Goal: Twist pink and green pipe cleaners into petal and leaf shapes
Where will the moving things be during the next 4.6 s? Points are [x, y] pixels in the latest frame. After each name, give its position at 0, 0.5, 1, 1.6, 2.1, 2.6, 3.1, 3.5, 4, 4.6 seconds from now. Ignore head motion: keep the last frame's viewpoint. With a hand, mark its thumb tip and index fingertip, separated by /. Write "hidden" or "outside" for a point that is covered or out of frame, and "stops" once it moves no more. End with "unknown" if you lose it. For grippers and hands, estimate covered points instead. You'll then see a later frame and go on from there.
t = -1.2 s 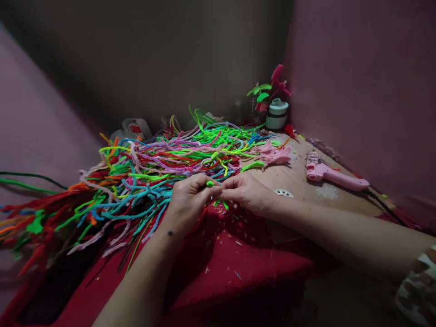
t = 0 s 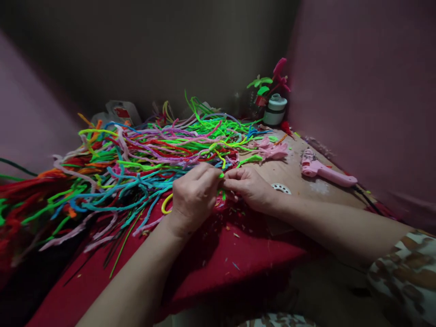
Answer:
green pipe cleaner leaf: [222, 177] [224, 170] [227, 166] [222, 169] [225, 167] [227, 170] [231, 167] [228, 171] [229, 164] [229, 167]
left hand: [220, 177]/[222, 180] [218, 180]/[217, 190] [230, 179]/[226, 185] [221, 173]/[218, 180] [225, 181]/[219, 186] [223, 181]/[218, 180] [222, 180]/[225, 184] [223, 182]/[219, 192] [211, 176]/[215, 172] [215, 181]/[214, 188]
right hand: [218, 184]/[229, 193] [219, 173]/[228, 180] [223, 170]/[228, 177] [223, 174]/[231, 179] [221, 174]/[226, 176] [221, 180]/[226, 184] [223, 176]/[232, 179] [223, 177]/[230, 183] [225, 173]/[238, 179] [223, 173]/[231, 179]

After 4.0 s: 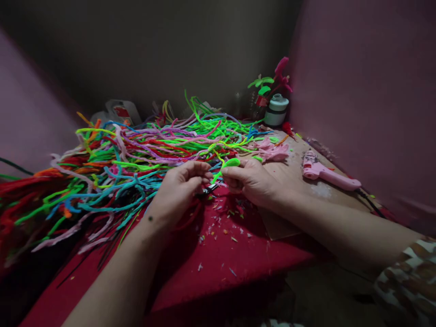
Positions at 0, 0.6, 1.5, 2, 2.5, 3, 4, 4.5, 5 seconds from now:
green pipe cleaner leaf: [228, 164] [228, 168] [251, 166] stops
short hooked green pipe cleaner: hidden hidden hidden hidden hidden hidden hidden [183, 130] [173, 140]
left hand: [210, 177]/[214, 173] [213, 182]/[212, 190] [218, 146]/[218, 147] [167, 158]/[169, 155] unknown
right hand: [224, 175]/[237, 180] [221, 174]/[230, 180] [209, 235]/[227, 234] [209, 241]/[232, 236] [208, 242]/[231, 235] [208, 240]/[229, 236] stops

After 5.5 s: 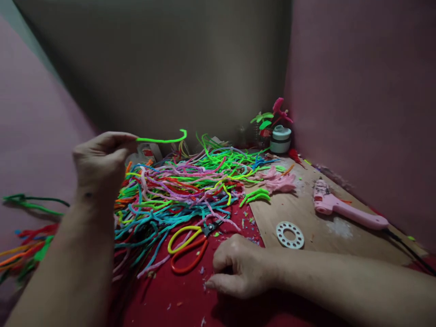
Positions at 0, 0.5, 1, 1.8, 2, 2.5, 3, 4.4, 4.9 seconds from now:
short hooked green pipe cleaner: [162, 141] [214, 170] hidden hidden hidden hidden hidden hidden hidden
long green pipe cleaner: hidden hidden hidden [226, 160] [236, 143] [193, 113] [171, 171] [147, 206] [140, 207]
left hand: [136, 146]/[138, 138] [203, 174]/[203, 176] [202, 191]/[203, 184] [204, 193]/[207, 180] [205, 192]/[207, 180] [196, 176]/[196, 165] [161, 183]/[163, 187] [120, 177]/[107, 185] [96, 177]/[83, 183]
right hand: [210, 287]/[233, 281] [208, 288]/[229, 285] [218, 214]/[230, 226] [241, 147]/[240, 150] [248, 129]/[248, 134] [228, 128]/[230, 132] [205, 188]/[214, 191] [203, 233]/[211, 234] [201, 225]/[208, 231]

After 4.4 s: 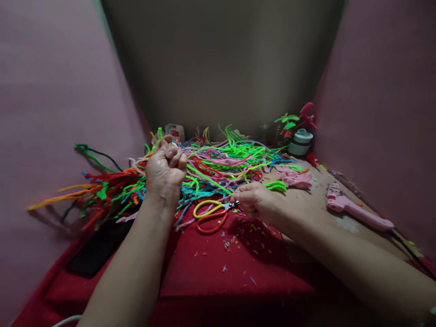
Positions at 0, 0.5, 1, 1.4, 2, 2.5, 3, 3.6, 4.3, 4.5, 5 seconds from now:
long green pipe cleaner: [193, 170] [189, 169] [201, 158] [203, 158] [229, 119] [229, 141] [219, 144] [224, 147] [241, 147] [242, 147] [244, 151]
scissors with yellow and red handles: [219, 211] [219, 211] [219, 211] [219, 211] [226, 206] [218, 208] [225, 183] [228, 183] [229, 185] stops
left hand: [172, 144]/[167, 146] [155, 139]/[152, 140] [204, 145]/[211, 147] [211, 150]/[215, 159] [223, 209]/[222, 212] [210, 205]/[209, 207] [221, 196]/[216, 189] [216, 195]/[224, 181] [217, 196]/[226, 185] [217, 197]/[224, 189] [220, 198]/[227, 190]
right hand: [234, 201]/[241, 202] [234, 193]/[237, 200] [239, 185]/[236, 193] [238, 193]/[235, 195] [254, 175]/[251, 175] [254, 178]/[253, 178] [253, 177]/[250, 181] [257, 177]/[257, 178] [255, 178]/[257, 180] [255, 179]/[256, 181] [254, 182]/[255, 185]

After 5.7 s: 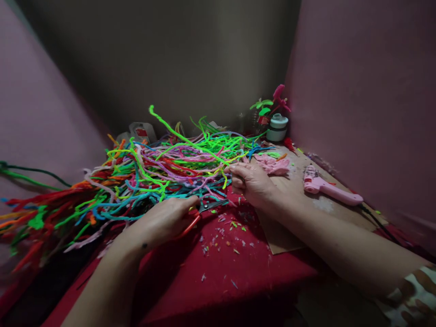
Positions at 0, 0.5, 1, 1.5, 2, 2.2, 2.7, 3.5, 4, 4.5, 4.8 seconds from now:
long green pipe cleaner: [189, 143] [182, 166] [166, 179] [172, 169] [215, 186] [213, 181] [204, 175] [197, 172] [196, 175] [205, 183] [208, 181]
left hand: [193, 212]/[197, 213] [198, 198]/[198, 193] [160, 166]/[160, 167] [177, 170]/[173, 168] [211, 179]/[210, 178] [216, 177]/[214, 179] [213, 172]/[213, 176] [213, 179]/[211, 185] [207, 176]/[195, 189] [214, 181]/[203, 193] [215, 182]/[207, 196]
right hand: [227, 170]/[231, 173] [222, 179]/[228, 188] [210, 197]/[218, 205] [220, 177]/[211, 177] [220, 179]/[216, 178] [217, 185]/[215, 190] [217, 188]/[214, 190] [215, 191]/[218, 190] [213, 198]/[215, 196] [212, 193]/[214, 200] [216, 191]/[218, 195]

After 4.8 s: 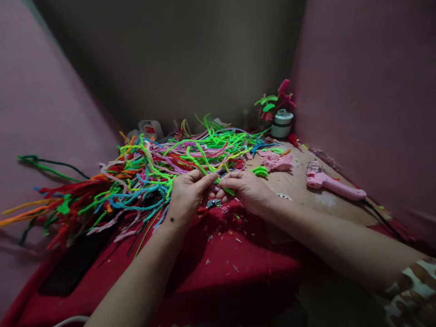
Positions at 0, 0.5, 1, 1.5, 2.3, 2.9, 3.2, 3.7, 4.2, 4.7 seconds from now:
long green pipe cleaner: [212, 174] [208, 171] [207, 173] [210, 175] [212, 177] [213, 174] [210, 170] [215, 193] [222, 203] [224, 204]
left hand: [219, 175]/[211, 188] [214, 181]/[217, 182] [214, 184]/[217, 184] [214, 191]/[207, 199] [221, 185]/[212, 194] [212, 180]/[209, 185] [214, 186]/[209, 195] [219, 185]/[213, 191] stops
right hand: [219, 183]/[221, 187] [219, 183]/[222, 187] [220, 187]/[223, 190] [223, 190]/[220, 197] [221, 189]/[223, 196] [218, 183]/[217, 189] [218, 184]/[211, 181] [216, 193]/[225, 198] [216, 195]/[222, 199] [217, 198]/[219, 203]

